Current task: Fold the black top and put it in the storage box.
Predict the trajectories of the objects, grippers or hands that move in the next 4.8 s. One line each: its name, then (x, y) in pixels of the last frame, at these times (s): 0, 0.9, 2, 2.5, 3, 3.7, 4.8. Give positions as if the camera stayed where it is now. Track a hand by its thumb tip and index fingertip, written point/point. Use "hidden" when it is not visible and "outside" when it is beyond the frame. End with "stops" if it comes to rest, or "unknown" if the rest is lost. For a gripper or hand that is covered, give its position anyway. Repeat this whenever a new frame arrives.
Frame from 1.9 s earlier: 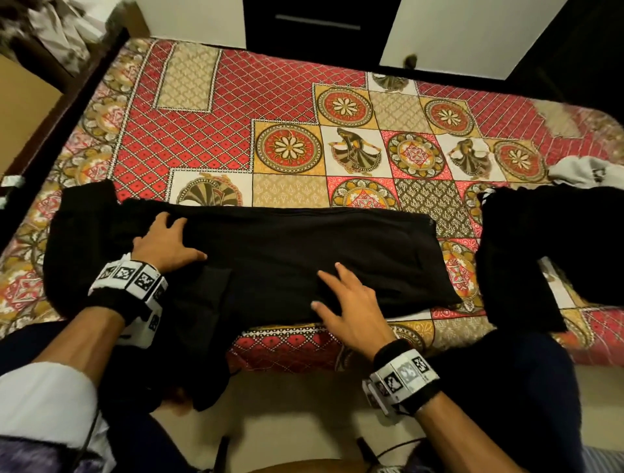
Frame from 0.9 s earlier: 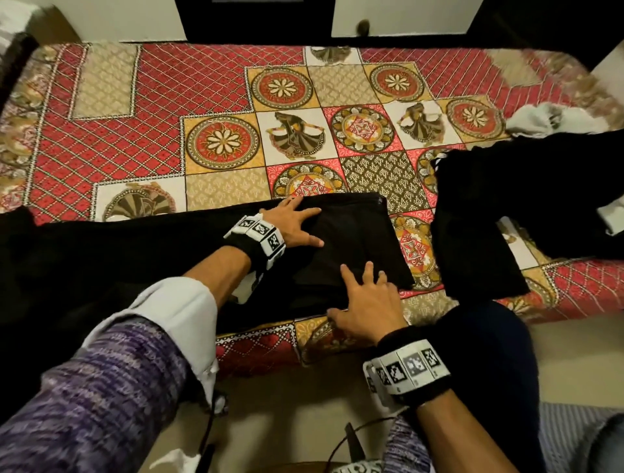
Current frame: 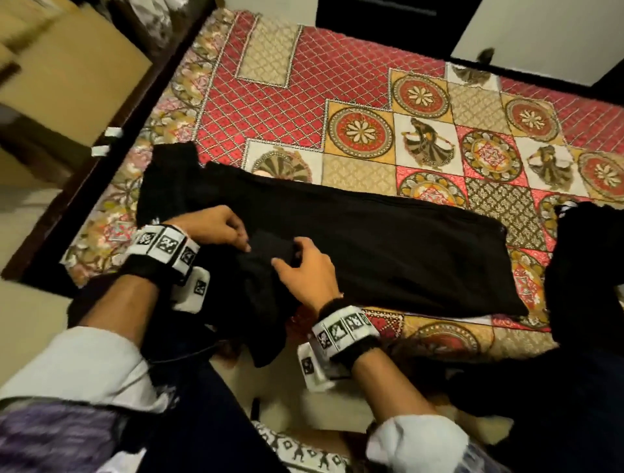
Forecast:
black garment with ribbed cuffs: (327, 244) (341, 240) (350, 236) (345, 236) (340, 237) (344, 236) (333, 249)
left hand: (246, 255)/(238, 251) (290, 262)/(287, 260) (332, 313)/(316, 282) (327, 271)/(319, 262) (323, 273)/(306, 269) (347, 276)/(317, 275) (174, 223)/(140, 219)
right hand: (271, 261)/(290, 241) (554, 201)/(556, 187) (527, 212)/(536, 210) (518, 223)/(522, 224) (517, 225)/(525, 225) (521, 243)/(518, 237) (354, 285)/(357, 256)

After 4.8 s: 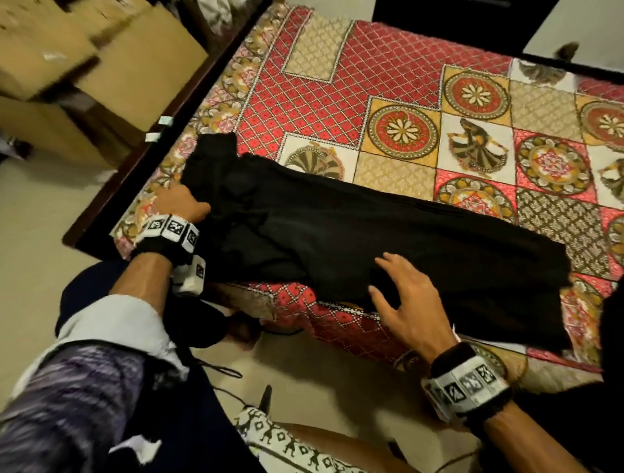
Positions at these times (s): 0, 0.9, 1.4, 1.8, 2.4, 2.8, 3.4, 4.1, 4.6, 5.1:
black garment with ribbed cuffs: (356, 249) (358, 257) (368, 245) (351, 264) (374, 268) (381, 255) (395, 251) (389, 248) (380, 248) (377, 246)
left hand: (206, 209)/(177, 202) (252, 210)/(271, 194) (249, 237)/(253, 241) (292, 242)/(316, 220) (310, 247)/(325, 214) (290, 223)/(287, 213) (309, 225)/(303, 209) (329, 306)/(328, 299) (345, 265)/(319, 217) (339, 264)/(311, 214)
right hand: (371, 289)/(378, 259) (259, 233)/(256, 200) (270, 211)/(264, 218) (356, 258)/(336, 253) (507, 338)/(497, 273) (517, 294)/(512, 262) (558, 234)/(541, 241) (562, 231)/(558, 236) (554, 253)/(559, 248) (501, 251)/(529, 235)

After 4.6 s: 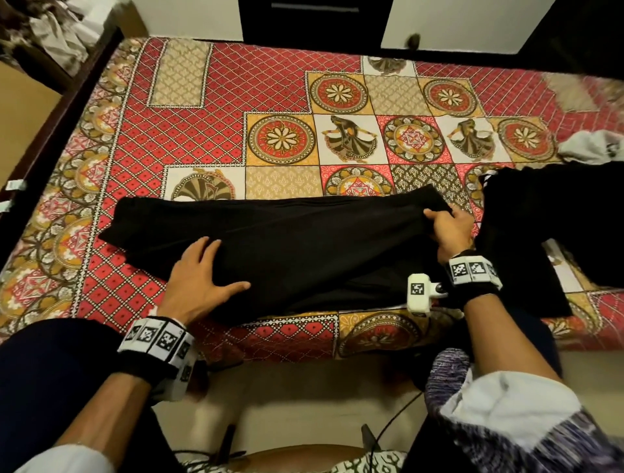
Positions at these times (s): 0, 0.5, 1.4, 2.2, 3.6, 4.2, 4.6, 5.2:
black garment with ribbed cuffs: (283, 254) (281, 252) (280, 251) (238, 258) (200, 245) (204, 256) (210, 260) (221, 259)
left hand: (251, 280)/(217, 242) (245, 281)/(209, 241) (257, 289)/(236, 246) (234, 227)/(258, 206) (119, 229)/(92, 210) (118, 266)/(98, 245) (181, 225)/(176, 188) (171, 206)/(168, 186)
right hand: (425, 214)/(427, 209) (386, 224)/(405, 204) (411, 228)/(428, 239) (251, 195)/(273, 180) (207, 280)/(227, 247) (241, 215)/(264, 196) (235, 223)/(253, 196) (268, 195)/(275, 205)

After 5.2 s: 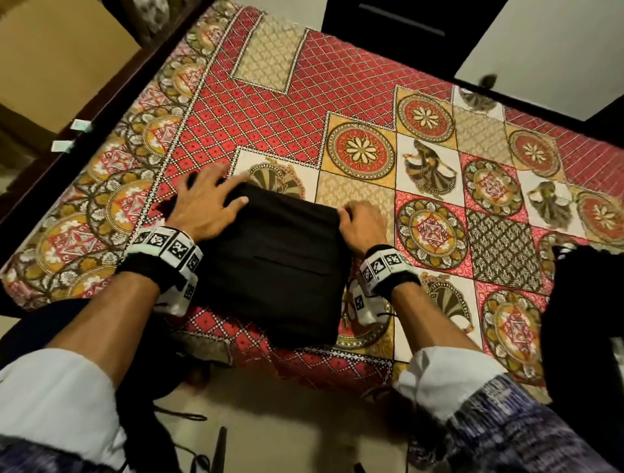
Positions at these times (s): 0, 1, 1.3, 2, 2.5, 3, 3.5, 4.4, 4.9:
black garment with ribbed cuffs: (271, 261) (267, 257) (262, 262) (264, 249) (408, 263) outside hidden outside outside
left hand: (242, 195)/(242, 171) (224, 208)/(174, 183) (214, 234)/(186, 230) (220, 224)/(213, 224) (323, 213)/(328, 196) outside outside outside outside
right hand: (342, 209)/(344, 220) (320, 273)/(342, 256) (322, 272)/(327, 267) (317, 261)/(308, 264) (496, 291)/(497, 287) outside unknown

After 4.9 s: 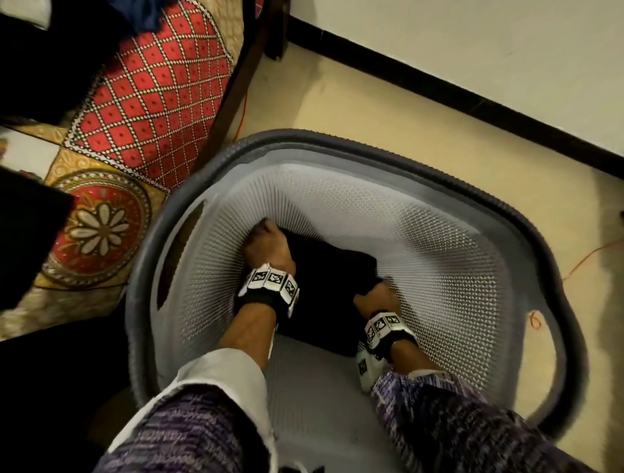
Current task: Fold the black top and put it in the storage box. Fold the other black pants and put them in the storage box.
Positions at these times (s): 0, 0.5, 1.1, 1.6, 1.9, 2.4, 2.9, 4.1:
black garment with ribbed cuffs: (322, 291) (318, 282) (276, 394) hidden hidden hidden hidden hidden
black pants with waist button: (24, 224) (24, 224) (24, 224) (24, 224) outside hidden hidden outside
left hand: (286, 266)/(265, 233) (297, 281)/(284, 262) (264, 234)/(268, 209) outside outside unknown
right hand: (354, 296)/(373, 289) (316, 300)/(327, 287) (256, 246)/(230, 257) outside outside unknown

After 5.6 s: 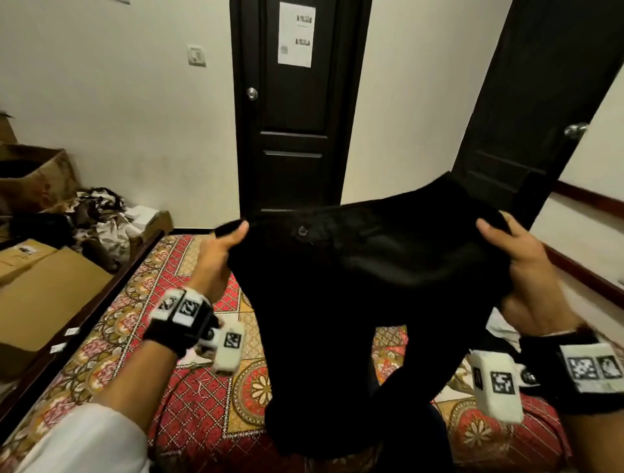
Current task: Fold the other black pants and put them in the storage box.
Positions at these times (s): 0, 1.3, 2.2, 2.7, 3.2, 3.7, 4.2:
black pants with waist button: (361, 297) (303, 417) (56, 111) (228, 206) (294, 322) (314, 323) (314, 323)
left hand: (250, 225)/(256, 227) (292, 455)/(280, 464) outside (198, 196)/(204, 211) (359, 342)/(369, 334) (393, 355)/(388, 340) (187, 365)/(178, 365)
right hand: (476, 222)/(469, 211) (313, 354)/(307, 370) outside (274, 166)/(272, 163) (370, 285)/(370, 282) (401, 290)/(403, 291) (315, 361)/(312, 359)

